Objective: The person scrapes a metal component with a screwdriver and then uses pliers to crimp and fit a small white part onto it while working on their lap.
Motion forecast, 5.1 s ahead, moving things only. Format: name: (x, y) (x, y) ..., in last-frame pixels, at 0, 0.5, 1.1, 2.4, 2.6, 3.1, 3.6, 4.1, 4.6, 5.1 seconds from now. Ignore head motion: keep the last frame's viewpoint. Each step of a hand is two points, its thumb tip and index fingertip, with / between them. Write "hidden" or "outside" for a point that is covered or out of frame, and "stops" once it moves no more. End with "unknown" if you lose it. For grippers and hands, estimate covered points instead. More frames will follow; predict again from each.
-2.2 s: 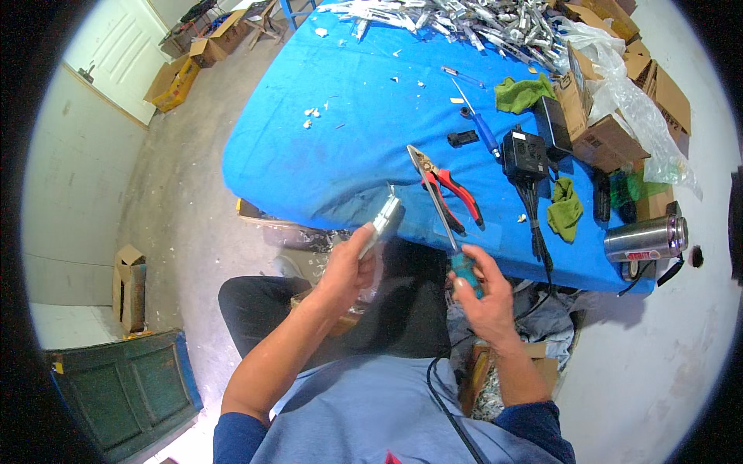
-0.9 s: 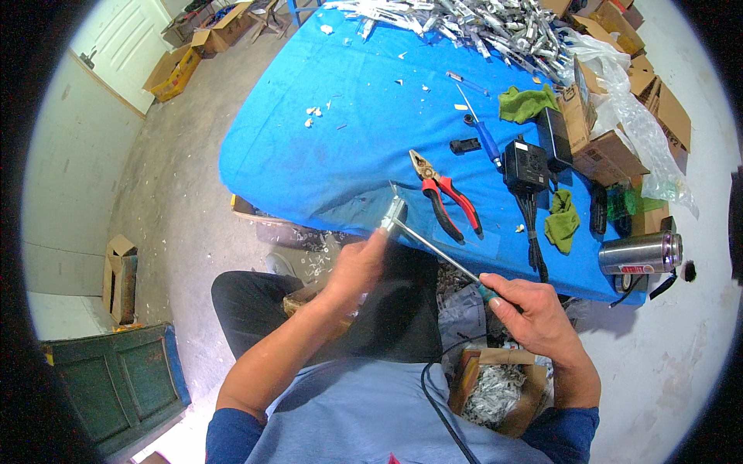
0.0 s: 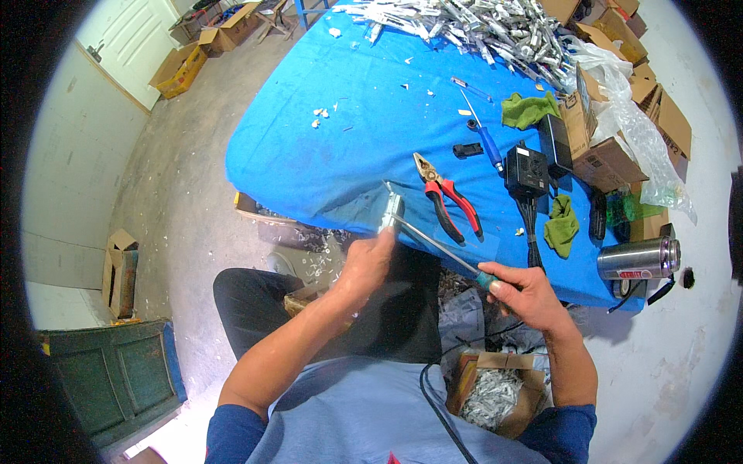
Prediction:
teal-handled screwdriver: (467, 267) (460, 271) (454, 267) (451, 258) (449, 263) (433, 277) (445, 265) (437, 255) (429, 256) (431, 263)
metal component with white plastic tip: (390, 215) (388, 213) (387, 210) (381, 209) (379, 209) (379, 210) (379, 210) (368, 207) (365, 202) (361, 202)
left hand: (390, 227)/(380, 260) (387, 222)/(382, 257) (387, 221)/(377, 252) (383, 224)/(372, 256) (383, 223)/(377, 259) (393, 219)/(382, 254) (387, 224)/(378, 256) (368, 215)/(350, 251) stops
right hand: (493, 289)/(483, 271) (483, 285)/(469, 271) (473, 289)/(462, 268) (470, 276)/(460, 261) (467, 275)/(452, 263) (452, 281)/(434, 274) (462, 286)/(455, 269) (458, 282)/(449, 258) (451, 280)/(442, 258) (452, 268)/(435, 265)

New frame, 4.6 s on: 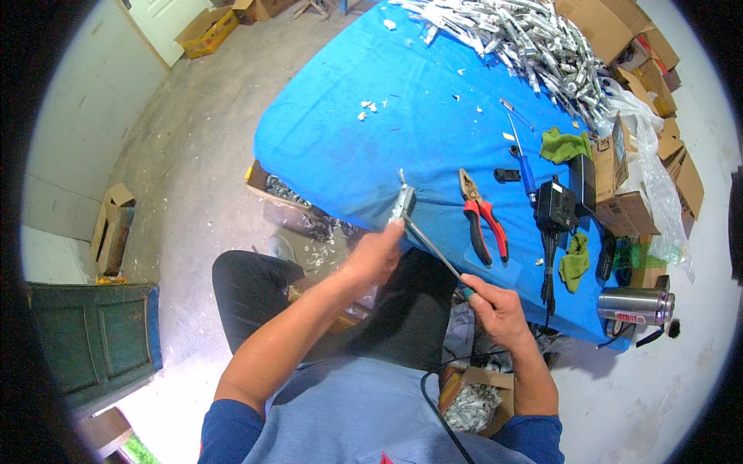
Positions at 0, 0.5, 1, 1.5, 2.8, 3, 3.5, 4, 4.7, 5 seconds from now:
teal-handled screwdriver: (454, 273) (453, 279) (465, 256) (465, 241) (451, 255) (439, 256) (377, 293) (408, 277) (408, 275) (397, 260)
metal component with white plastic tip: (402, 208) (397, 207) (393, 203) (390, 201) (407, 285) (400, 296) (402, 341) (371, 317) (400, 308) (399, 295)
left hand: (401, 217)/(379, 253) (401, 216)/(378, 252) (393, 214)/(370, 249) (392, 213)/(367, 245) (412, 311)/(397, 320) (410, 326)/(398, 332) (366, 291)/(371, 319) (358, 278)/(357, 296) (370, 282)/(371, 309) (379, 277)/(377, 307)
right hand: (471, 299)/(467, 276) (474, 287)/(455, 281) (479, 282)/(473, 258) (488, 259)/(476, 238) (425, 281)/(429, 263) (414, 291)/(419, 270) (387, 330)/(388, 307) (411, 315)/(411, 302) (431, 322)/(428, 300) (427, 301)/(421, 279)

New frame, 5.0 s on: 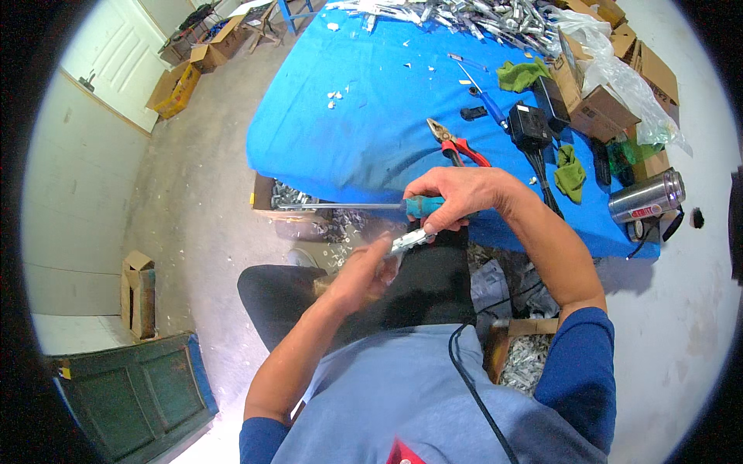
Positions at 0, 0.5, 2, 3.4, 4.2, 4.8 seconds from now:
teal-handled screwdriver: (392, 206) (462, 153) (452, 219) stops
metal component with white plastic tip: (406, 241) (387, 176) (394, 168) (399, 159) stops
left hand: (384, 232)/(392, 263) (365, 182)/(374, 207) (377, 171)/(382, 199) (379, 167)/(392, 191) (381, 165)/(391, 193) (374, 163)/(387, 189)
right hand: (430, 235)/(421, 220) (488, 192)/(476, 161) (479, 255)/(467, 223) (476, 241)/(463, 215) (478, 238)/(470, 220) (473, 237)/(463, 222)

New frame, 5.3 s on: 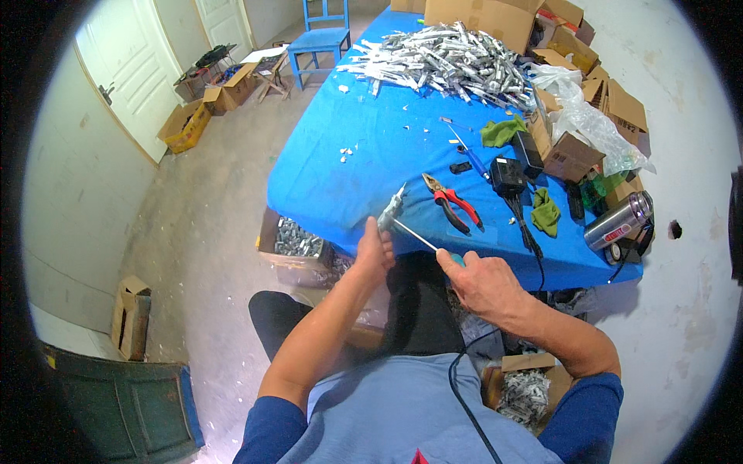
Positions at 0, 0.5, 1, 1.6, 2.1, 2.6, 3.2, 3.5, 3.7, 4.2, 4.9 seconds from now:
teal-handled screwdriver: (438, 251) (432, 239) (440, 243) (445, 231) (441, 237) (445, 242) (442, 243) (446, 246) (442, 255) (448, 243) (479, 226)
right hand: (455, 277)/(446, 254) (453, 257)/(446, 244) (463, 262)/(456, 249) (466, 244)/(458, 236) (461, 252)/(455, 245) (461, 256)/(450, 239) (460, 251)/(448, 245) (466, 251)/(452, 248) (459, 268)/(449, 254) (463, 257)/(453, 241) (486, 251)/(488, 234)

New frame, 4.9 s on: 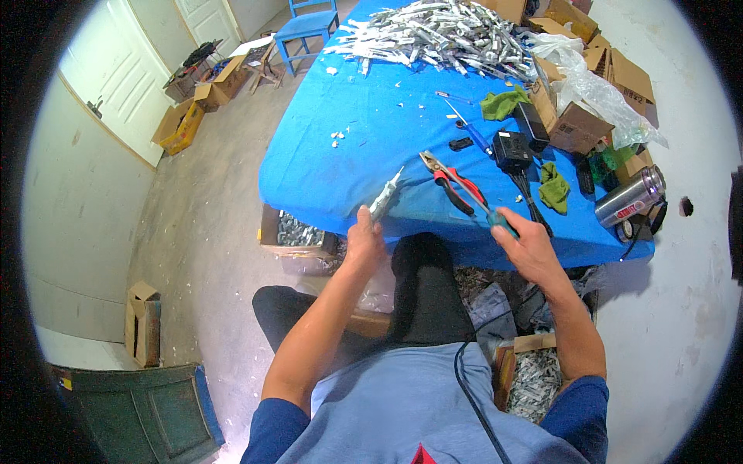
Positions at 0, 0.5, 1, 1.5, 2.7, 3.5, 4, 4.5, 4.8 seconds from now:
teal-handled screwdriver: (484, 208) (425, 127) stops
metal component with white plastic tip: (382, 201) (363, 219) (376, 246) (379, 266) (382, 273) (388, 284) stops
left hand: (364, 204)/(374, 231) (338, 229)/(351, 257) (357, 252)/(376, 272) (368, 270)/(385, 292) (370, 282)/(395, 300) (371, 289)/(395, 306) (370, 288)/(393, 310) (373, 290)/(394, 307) (373, 292)/(391, 312)
right hand: (493, 234)/(495, 215) (424, 135)/(435, 129) (376, 225)/(367, 227) (377, 254)/(372, 256) (379, 292)/(383, 285) (383, 291)/(390, 288) stops

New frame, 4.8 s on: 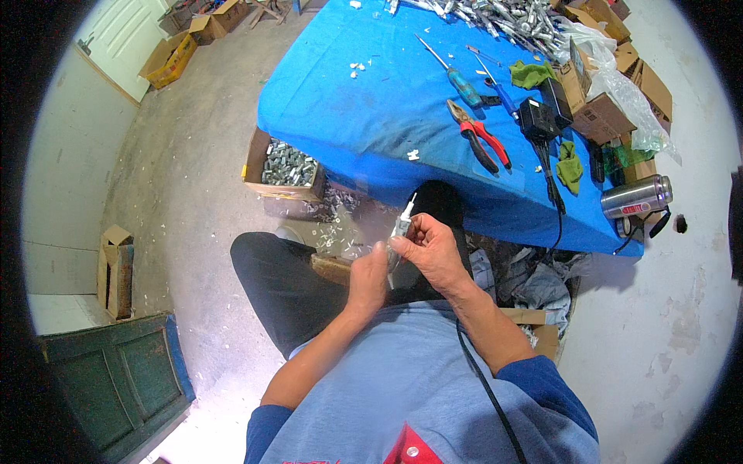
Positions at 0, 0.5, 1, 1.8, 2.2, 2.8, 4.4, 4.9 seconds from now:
metal component with white plastic tip: (398, 235) (399, 234) (387, 242) (394, 246) (393, 244) (395, 243) (403, 251) (398, 249)
left hand: (379, 243)/(393, 267) (375, 242)/(388, 266) (373, 240)/(392, 256) (379, 248)/(390, 274) (379, 240)/(395, 262) (382, 248)/(396, 270) (392, 250)/(395, 278) (374, 239)/(387, 267)
right hand: (393, 241)/(401, 235) (394, 239)/(398, 231) (386, 248)/(385, 243) (390, 256)/(404, 258) (394, 249)/(392, 249) (390, 250)/(393, 251) (404, 235)/(405, 232) (411, 225)/(402, 226)

